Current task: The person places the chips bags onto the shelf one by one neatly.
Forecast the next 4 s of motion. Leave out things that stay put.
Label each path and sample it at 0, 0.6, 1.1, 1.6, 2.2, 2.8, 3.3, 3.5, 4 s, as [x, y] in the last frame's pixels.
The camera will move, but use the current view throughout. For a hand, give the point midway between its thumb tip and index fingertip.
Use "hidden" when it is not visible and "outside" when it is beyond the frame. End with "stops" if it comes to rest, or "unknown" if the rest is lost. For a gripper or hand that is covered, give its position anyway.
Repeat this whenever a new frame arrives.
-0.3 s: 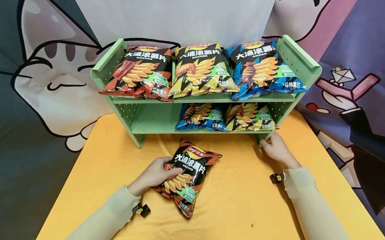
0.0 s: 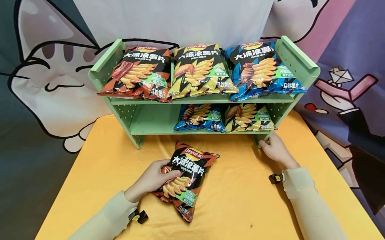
red and black chips bag: [185, 178] [171, 185] [153, 167] [146, 132] [153, 118] stops
left hand: [176, 167] [162, 174] [142, 163] [134, 125] [145, 109] [144, 112] [144, 114] [143, 116] [147, 114]

